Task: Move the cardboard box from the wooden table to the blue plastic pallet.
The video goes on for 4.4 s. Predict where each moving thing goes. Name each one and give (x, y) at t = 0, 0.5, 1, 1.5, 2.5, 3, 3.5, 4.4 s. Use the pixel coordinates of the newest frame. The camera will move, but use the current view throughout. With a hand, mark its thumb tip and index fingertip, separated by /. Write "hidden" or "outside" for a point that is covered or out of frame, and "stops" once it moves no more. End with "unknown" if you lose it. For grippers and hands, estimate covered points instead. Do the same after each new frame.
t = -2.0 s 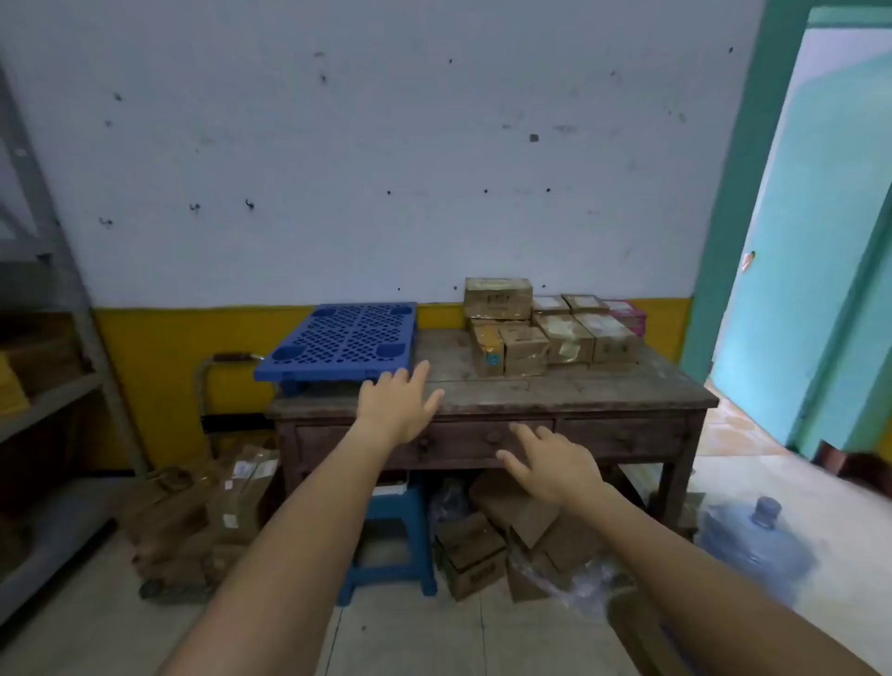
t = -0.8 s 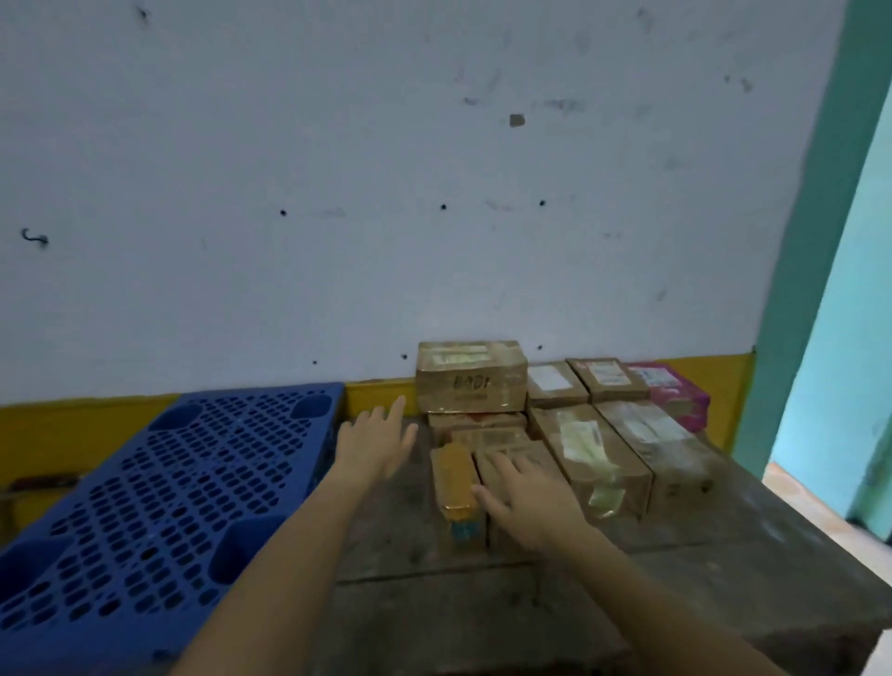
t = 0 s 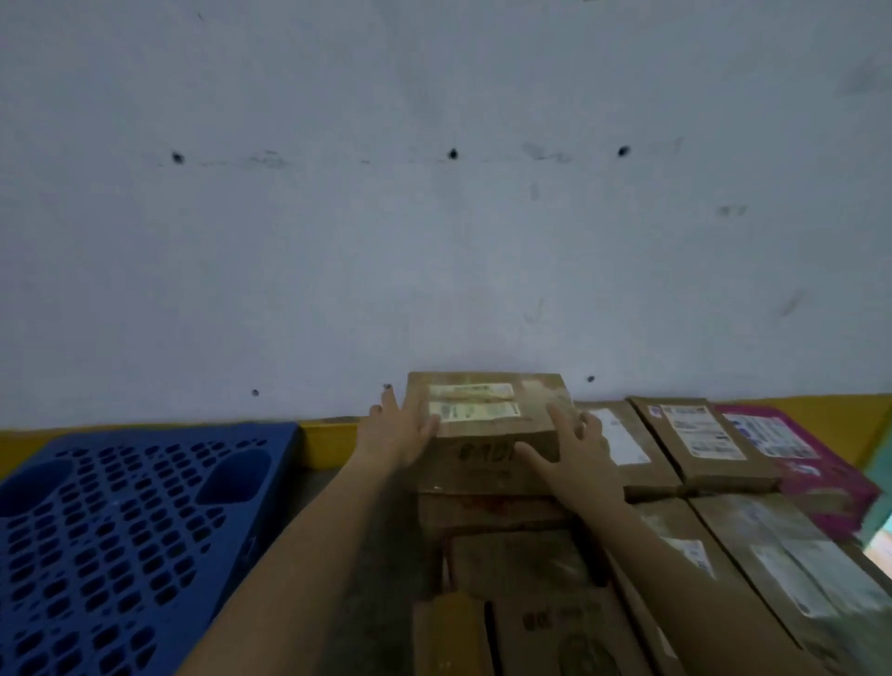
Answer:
wide cardboard box with black handwriting: (485, 429) (484, 436) (411, 426) (179, 459) (170, 437) (184, 429) (162, 423) (140, 421)
left hand: (435, 412)/(421, 383) (438, 382)/(430, 369) (340, 369)/(329, 349) (30, 413)/(22, 388) (55, 388)/(54, 375) (62, 380)/(63, 368) (98, 367)/(108, 350) (537, 454)/(523, 429)
right hand: (517, 441)/(549, 398) (515, 433)/(546, 404) (447, 427)/(486, 379) (145, 472)/(229, 400) (61, 418)/(137, 387) (74, 413)/(143, 382) (119, 437)/(168, 388) (601, 511)/(624, 466)

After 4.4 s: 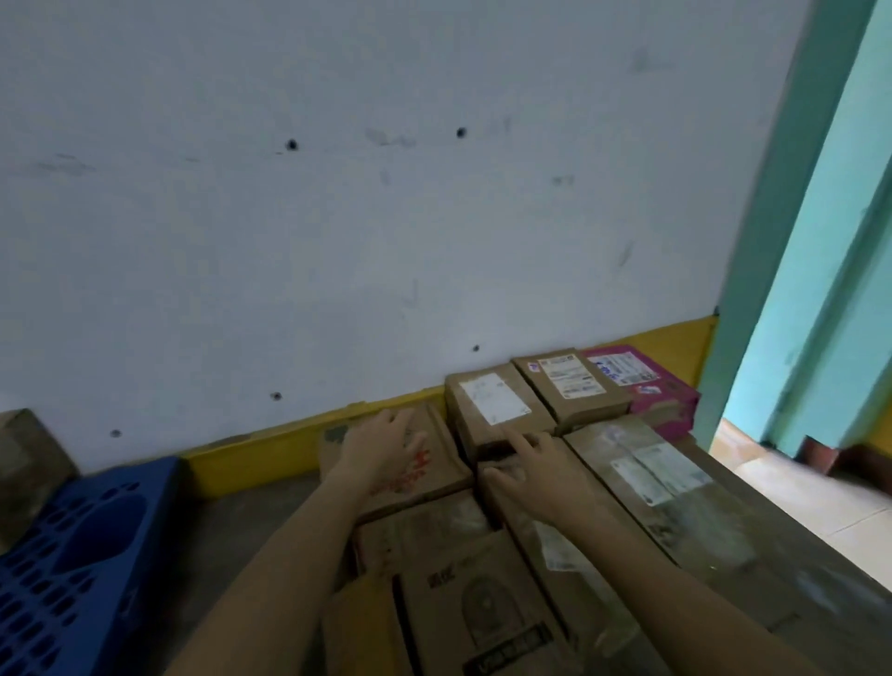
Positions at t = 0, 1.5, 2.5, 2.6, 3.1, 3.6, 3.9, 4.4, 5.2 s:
small cardboard box with white label: (498, 410) (457, 381) (88, 536) (88, 526) (107, 472) (87, 468) stops
left hand: (424, 427)/(411, 407) (430, 334)/(414, 318) (65, 477)/(60, 454) (64, 468)/(64, 450) (68, 429)/(76, 423) (74, 421)/(79, 413) (132, 409)/(134, 390) (464, 486)/(451, 474) (519, 492)/(509, 462)
right hand: (483, 464)/(501, 420) (453, 420)/(478, 364) outside/(52, 508) outside/(44, 503) outside/(53, 462) outside/(44, 452) (98, 527)/(148, 449) (534, 558)/(552, 488) (603, 597)/(628, 551)

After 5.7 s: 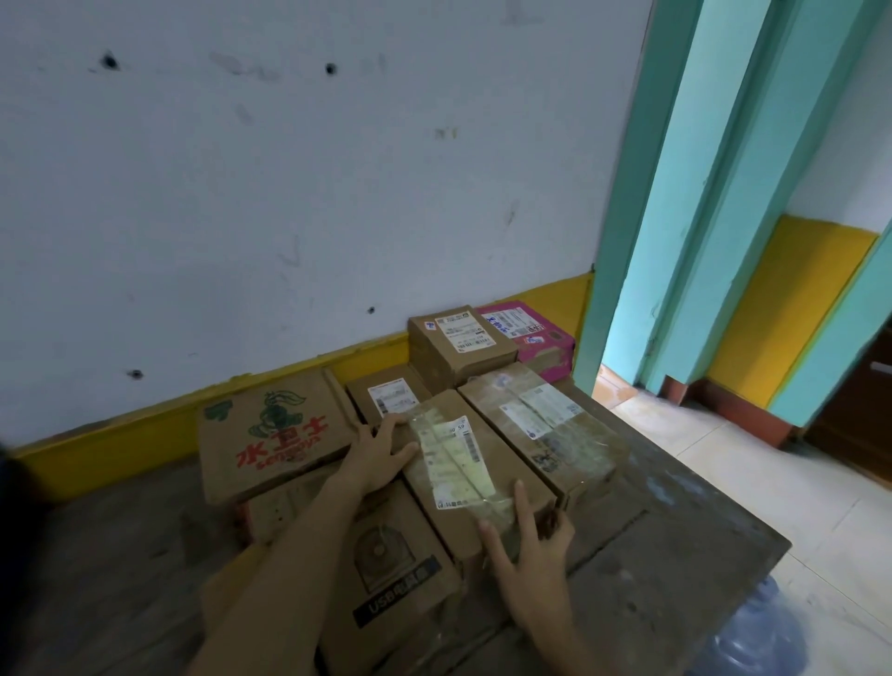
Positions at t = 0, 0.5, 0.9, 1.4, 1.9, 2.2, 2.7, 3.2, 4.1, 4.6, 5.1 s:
long cardboard box with yellowish label: (467, 474) (464, 467) (467, 409) (257, 466) outside outside outside outside outside stops
left hand: (417, 441)/(407, 418) (416, 428)/(408, 408) (415, 356)/(407, 338) (147, 395)/(127, 363) outside outside outside outside (325, 469)/(309, 437) (490, 426)/(474, 401) (505, 398)/(495, 378)
right hand: (483, 520)/(517, 476) (476, 511)/(506, 469) (475, 448)/(507, 408) (266, 543)/(330, 444) outside outside outside outside (385, 609)/(405, 522) (570, 490)/(589, 449) (583, 451)/(607, 428)

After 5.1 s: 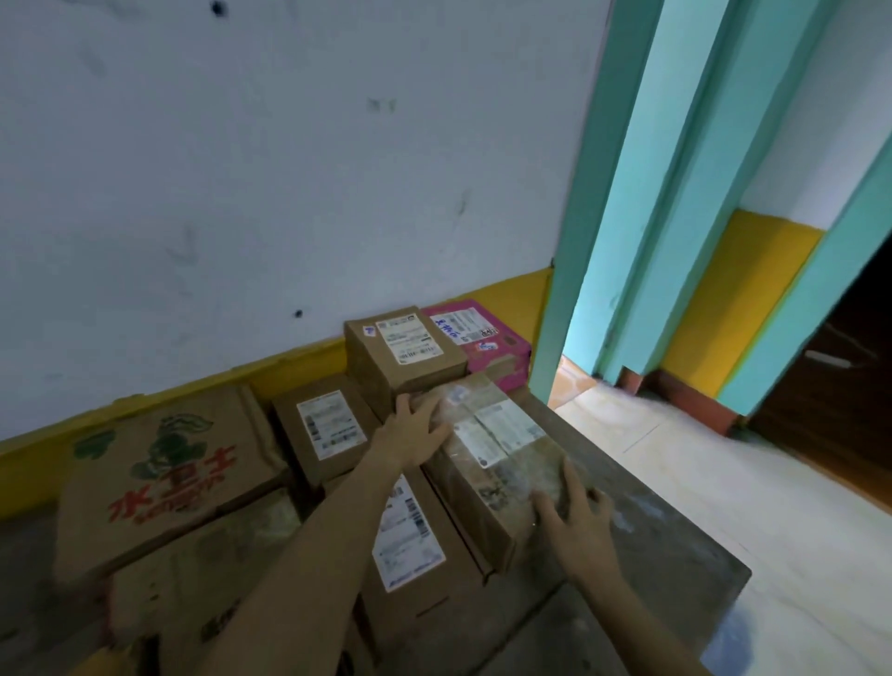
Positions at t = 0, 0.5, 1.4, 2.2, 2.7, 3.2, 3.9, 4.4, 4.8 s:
long taped cardboard box with white label: (498, 453) (525, 458) outside outside outside outside outside stops
left hand: (450, 420)/(441, 393) (474, 422)/(457, 387) unknown
right hand: (535, 486)/(563, 454) (579, 476)/(605, 450) unknown

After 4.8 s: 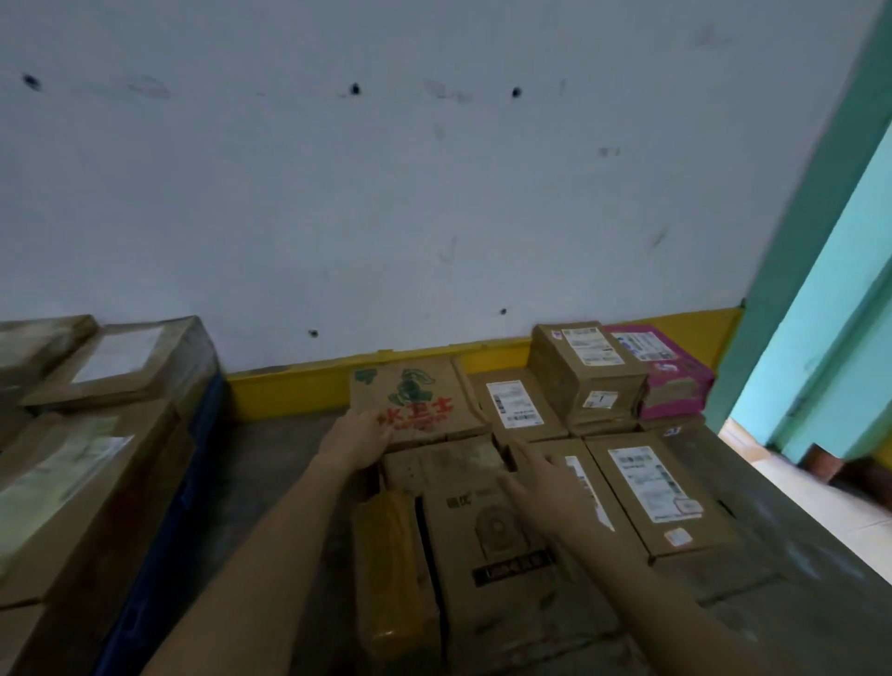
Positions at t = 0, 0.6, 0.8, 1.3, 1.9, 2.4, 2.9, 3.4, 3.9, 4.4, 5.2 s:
cardboard box with red and green logo: (414, 403) (414, 403) (415, 407) (416, 400) (360, 291) outside outside outside outside outside outside
left hand: (390, 422)/(386, 426) (381, 413)/(371, 397) (382, 407)/(370, 391) (379, 393)/(369, 381) (290, 283)/(273, 257) outside unknown
right hand: (496, 467)/(507, 435) (456, 423)/(473, 401) (455, 421)/(470, 403) (459, 408)/(473, 391) (422, 315)/(442, 287) outside/(107, 296) outside outside outside outside outside

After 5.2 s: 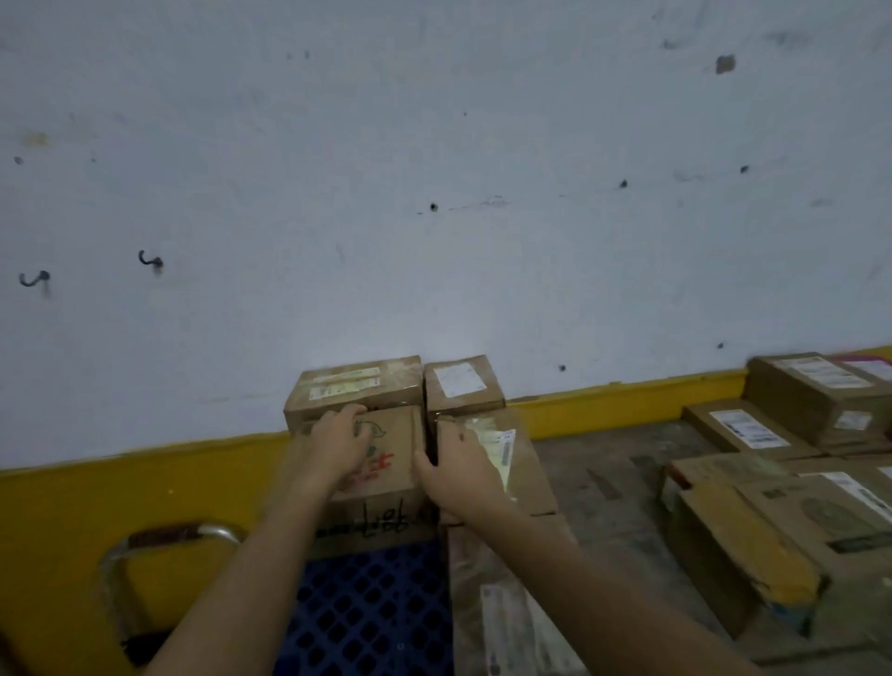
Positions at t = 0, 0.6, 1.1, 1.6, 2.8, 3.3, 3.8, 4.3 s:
narrow box with yellow tape: (739, 557) (739, 557) (739, 557) (730, 546) (443, 432) (284, 595) (276, 580) (266, 601)
left hand: (364, 419)/(361, 403) (677, 449)/(655, 424) (741, 502)/(710, 468) (751, 499)/(708, 467) (456, 382)/(424, 352) (303, 530)/(287, 498) (292, 525)/(280, 495) (296, 499)/(275, 469)
right hand: (418, 446)/(433, 432) (787, 495)/(787, 488) (810, 558)/(808, 541) (768, 576)/(776, 515) (439, 498)/(467, 422) (209, 644)/(249, 567) (202, 626)/(244, 559) (238, 595)/(279, 526)

